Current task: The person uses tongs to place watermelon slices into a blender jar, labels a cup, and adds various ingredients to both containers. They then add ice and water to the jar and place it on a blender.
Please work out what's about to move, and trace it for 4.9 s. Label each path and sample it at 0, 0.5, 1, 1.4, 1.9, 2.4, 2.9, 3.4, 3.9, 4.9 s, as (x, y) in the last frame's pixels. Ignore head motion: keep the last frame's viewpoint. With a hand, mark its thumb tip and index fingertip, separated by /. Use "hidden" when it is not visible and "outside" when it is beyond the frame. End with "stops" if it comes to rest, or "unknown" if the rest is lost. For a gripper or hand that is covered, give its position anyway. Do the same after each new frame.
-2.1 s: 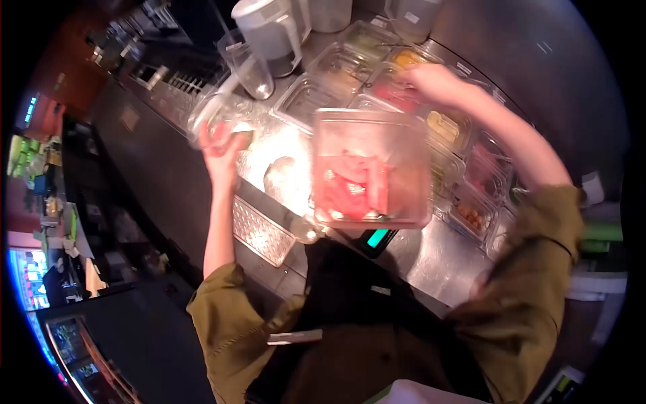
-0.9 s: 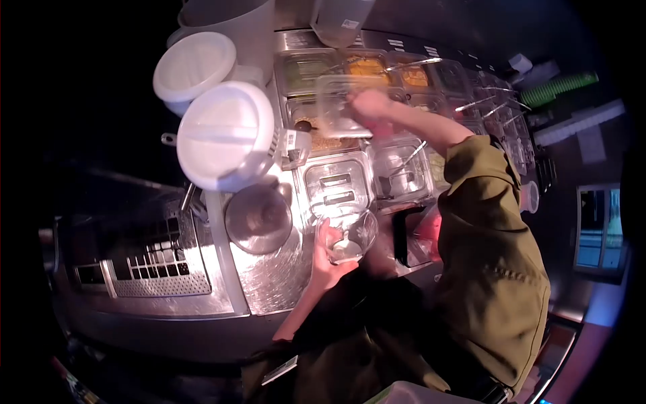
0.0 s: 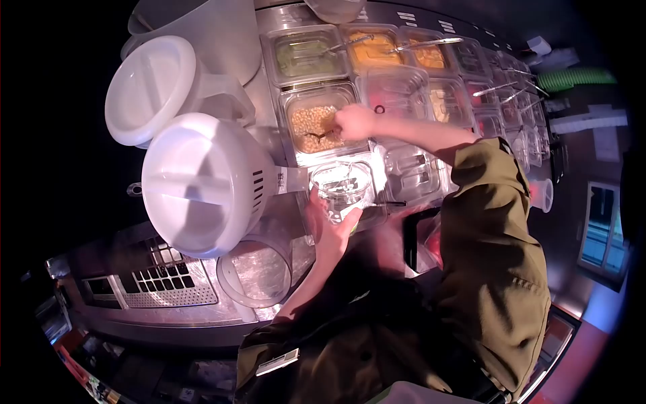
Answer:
clear plastic drink cup with label: (339, 194) (335, 167) (361, 192) (364, 203) (353, 253) (342, 290) (318, 275) (327, 263) (334, 237) (279, 284)
clear lid of the grain topping tub: (394, 96) (394, 96) (394, 96) (399, 86) (320, 128) (324, 121) stops
small black long-handled spoon: (325, 134) (353, 126) (345, 132) (336, 129) stops
clear lid of the jelly tub: (343, 177) (343, 177) (343, 177) (343, 177) (343, 177) (338, 205) (325, 125) stops
metal ladle: (390, 204) hidden hidden hidden hidden hidden (344, 205) (348, 201) (353, 226) (363, 181)
left hand: (357, 212)/(316, 186) (357, 182)/(318, 166) (382, 221)/(342, 181) (336, 208)/(355, 183) (340, 276)/(329, 235) (343, 315)/(323, 274) (330, 303)/(289, 269) (334, 289)/(300, 261) (351, 267)/(313, 234) (302, 298)/(251, 288)
right hand: (344, 131)/(345, 132) (390, 116)/(378, 111) (370, 107)/(369, 101) (413, 88)/(415, 80) (335, 167)/(332, 155) (349, 222)/(346, 210) (356, 208)/(358, 195) (379, 199)/(380, 191) (415, 216)/(406, 211) (350, 133)/(340, 119)

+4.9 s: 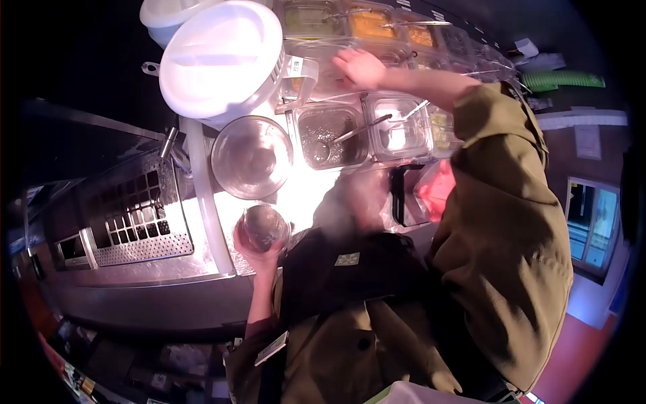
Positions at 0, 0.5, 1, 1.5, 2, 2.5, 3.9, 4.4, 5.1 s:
clear blender jar with watermelon: (435, 190) (435, 190) (435, 190) (382, 178) (385, 164) (337, 298) (98, 237) (104, 180) (99, 185)
clear plastic drink cup with label: (262, 228) (260, 214) (260, 214) (260, 214) (260, 214) (260, 214) hidden hidden hidden
clear lid of the jelly tub: (325, 71) (331, 130) (338, 134) (338, 134) (338, 134) (338, 134) hidden hidden hidden
small plastic measuring cup with watermelon: hidden hidden (515, 172) (515, 172) (490, 166) (509, 191) (491, 172) stops
left hand: (288, 238)/(232, 225) (286, 279)/(270, 271) unknown
right hand: (346, 78)/(338, 64) (344, 147)/(337, 135) unknown

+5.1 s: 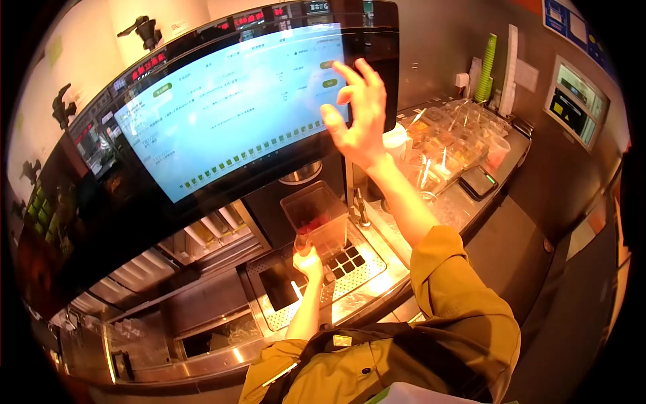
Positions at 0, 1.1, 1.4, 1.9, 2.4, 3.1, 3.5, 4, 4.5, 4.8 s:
clear blender jar with watermelon: (316, 219) (296, 239) stops
tall clear shaker cup: hidden (92, 340) (92, 332) (139, 372) outside (153, 381) (141, 374) (150, 346) (131, 338) (114, 348)
steel sliding ice bin lid: (202, 308) (202, 308) (202, 308) (202, 308) (188, 311) (194, 298) hidden hidden hidden hidden
metal ice scoop: hidden hidden hidden hidden hidden (203, 336) (216, 318) (191, 311) (160, 300) (224, 311)
left hand: (311, 246)/(309, 247) outside (137, 400)/(137, 399) (125, 377)/(129, 370) outside (170, 386)/(147, 389) (158, 378)/(138, 365) (166, 346)/(153, 324) (149, 339)/(123, 326) (127, 344)/(110, 354)
right hand: (333, 106)/(349, 102) (96, 339)/(91, 324) (92, 335)/(87, 317) (166, 345)/(165, 336) (199, 326)/(188, 320) (202, 328)/(204, 322) (218, 312)/(220, 311) (195, 302)/(197, 304) (156, 290)/(161, 288) (226, 309)/(228, 305)

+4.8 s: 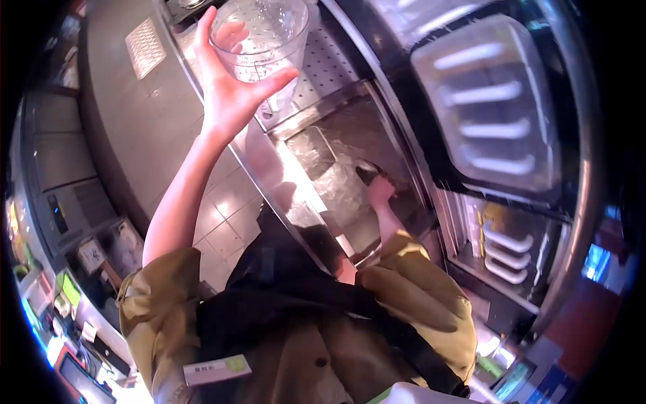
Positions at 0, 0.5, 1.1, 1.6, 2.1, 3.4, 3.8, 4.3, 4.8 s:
tall clear shaker cup: (260, 48) (263, 102) (334, 141) (390, 146) (250, 40) (268, 41) (264, 37) (355, 189) (448, 353)
metal ice scoop: (367, 175) (347, 199) (413, 166) (457, 184) (352, 181) (405, 109) (338, 167) hidden hidden
left hand: (295, 75)/(214, 12) (285, 129)/(317, 84) (340, 164)/(396, 124) (365, 170)/(396, 95) (293, 58)/(209, 22) outside (287, 78)/(224, 48) (336, 191)/(283, 113) (412, 343)/(448, 324)
right hand: (373, 181)/(378, 182) (367, 205)/(364, 206) (452, 173)/(449, 174) (488, 208)/(490, 206) (358, 188)/(361, 184) (442, 120)/(448, 117) (353, 166)/(360, 170) (419, 283)/(437, 282) (449, 330)/(446, 331)

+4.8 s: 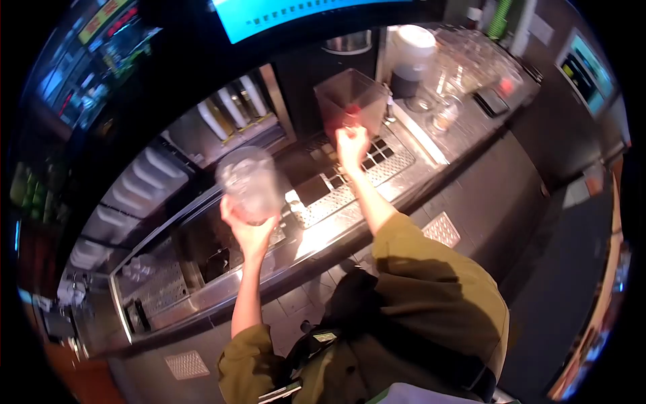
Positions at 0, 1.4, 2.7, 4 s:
clear blender jar with watermelon: (351, 106) (166, 284) (89, 344) (81, 333)
tall clear shaker cup: (250, 185) (125, 309) (126, 299) (126, 299)
black square blender lid: (136, 316) (136, 316) (83, 360) (78, 328)
left hand: (277, 215)/(224, 197) (138, 308)/(124, 320) (86, 372)/(82, 369) (69, 327)/(65, 320)
right hand: (343, 131)/(351, 131) (164, 305)/(167, 301) (89, 346)/(90, 344) (69, 329)/(65, 320)

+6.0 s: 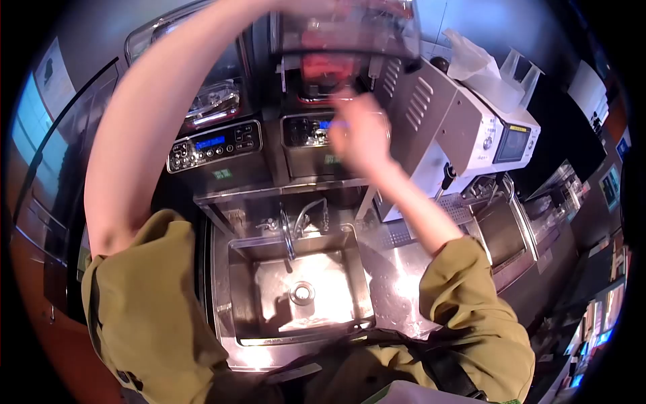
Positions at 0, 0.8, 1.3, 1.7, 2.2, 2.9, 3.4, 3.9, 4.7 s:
clear blender sound cover: (345, 30) (364, 27) (364, 27) hidden hidden hidden hidden hidden hidden
empty clear blender jar: hidden hidden (521, 122) (516, 117) (575, 182) (588, 246) (598, 234) (598, 208) (591, 191)
black square blender lid: hidden hidden (580, 162) (573, 141) (591, 182) (584, 230) hidden hidden hidden
left hand: (338, 39)/(343, 25) (462, 189)/(462, 178) (517, 121)/(506, 111) (507, 110)/(501, 111) (564, 185)/(563, 180) (586, 252)/(584, 249) (597, 231)/(597, 230) (598, 210)/(598, 211) (591, 203)/(593, 202)
right hand: (322, 151)/(317, 118) (450, 309)/(447, 304) (533, 319)/(537, 315) (544, 299)/(544, 300) (581, 191)/(585, 180) (565, 238)/(564, 233) (580, 306)/(579, 309) (584, 264)/(584, 264) (584, 198)/(584, 197)

